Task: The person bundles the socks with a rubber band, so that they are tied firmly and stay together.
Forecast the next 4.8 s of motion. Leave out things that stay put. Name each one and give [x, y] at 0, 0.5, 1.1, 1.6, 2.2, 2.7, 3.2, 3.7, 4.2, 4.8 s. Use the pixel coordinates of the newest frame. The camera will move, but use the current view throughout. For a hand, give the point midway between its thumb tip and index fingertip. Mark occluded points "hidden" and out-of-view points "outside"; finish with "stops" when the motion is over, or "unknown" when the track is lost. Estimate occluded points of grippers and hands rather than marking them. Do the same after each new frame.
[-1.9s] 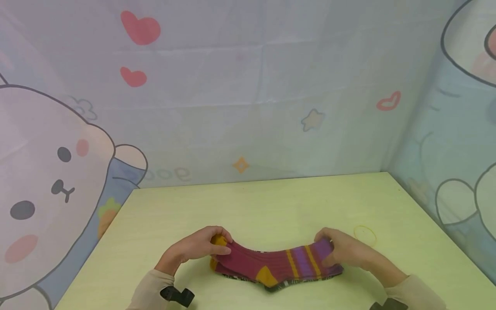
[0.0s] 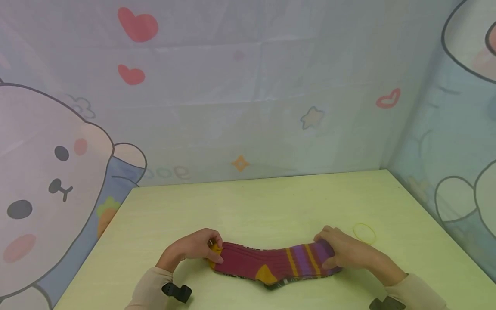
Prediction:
stack of maroon and purple striped socks: [274, 263] [274, 263] [274, 263] [274, 263] [274, 263] [277, 266] [277, 266] [277, 266] [278, 272] [289, 272]
left hand: [222, 248] [221, 249] [221, 249] [222, 249] [222, 246] [242, 224] [270, 230] [299, 247] [307, 251] [322, 250]
right hand: [311, 250] [311, 249] [314, 250] [314, 250] [314, 248] [321, 231] [336, 224] [353, 222] [361, 221] [363, 221]

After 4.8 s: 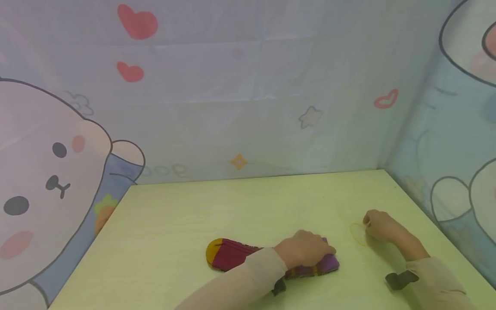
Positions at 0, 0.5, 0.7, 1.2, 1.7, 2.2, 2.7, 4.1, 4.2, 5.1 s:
stack of maroon and purple striped socks: [287, 270] [295, 269] [295, 270] [295, 269] [293, 269] [292, 270] [288, 270] [271, 267] stops
yellow rubber band: [360, 233] [360, 234] [361, 234] [359, 234] [358, 232] [368, 221] [363, 215] [334, 228] [330, 229] [314, 247]
left hand: [320, 248] [317, 248] [315, 246] [318, 251] [312, 247] [313, 247] [311, 247] [300, 242] stops
right hand: [360, 220] [359, 226] [357, 228] [357, 229] [357, 224] [352, 204] [346, 205] [318, 215] [315, 219] [301, 233]

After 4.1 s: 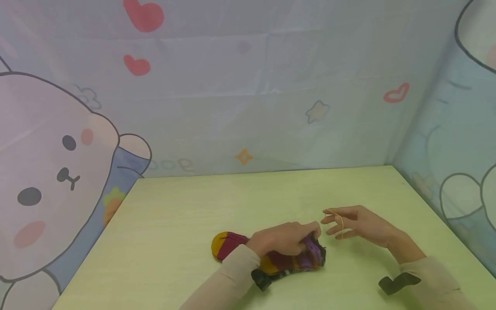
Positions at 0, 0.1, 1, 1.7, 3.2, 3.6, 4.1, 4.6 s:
yellow rubber band: [339, 224] [335, 225] [319, 242] [312, 243] [323, 246] stops
right hand: [324, 211] [320, 215] [306, 229] [305, 232] [313, 216] [310, 228] [314, 241] [318, 241]

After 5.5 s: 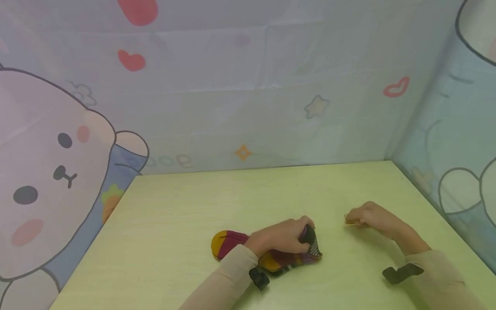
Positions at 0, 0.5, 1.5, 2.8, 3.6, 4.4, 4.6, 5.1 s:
yellow rubber band: [349, 221] [341, 217] [325, 222] [316, 234] [316, 234] [315, 235] [315, 236] [315, 241]
left hand: [305, 232] [305, 232] [304, 230] [303, 226] [305, 224] [304, 234] [299, 237] [294, 247]
right hand: [345, 218] [341, 211] [308, 214] [301, 232] [302, 229] [303, 234] [304, 236] [307, 238]

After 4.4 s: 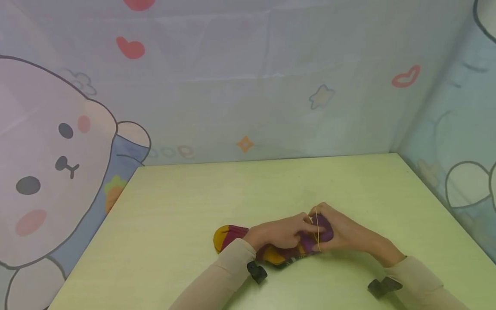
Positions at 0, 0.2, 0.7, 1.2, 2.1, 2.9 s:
stack of maroon and purple striped socks: [278, 252] [278, 251] [278, 254] [278, 255] [276, 254] [273, 218]
left hand: [306, 228] [301, 230] [296, 240] [296, 242] [299, 243] [292, 227]
right hand: [305, 228] [306, 229] [309, 231] [311, 230] [312, 225] [316, 216]

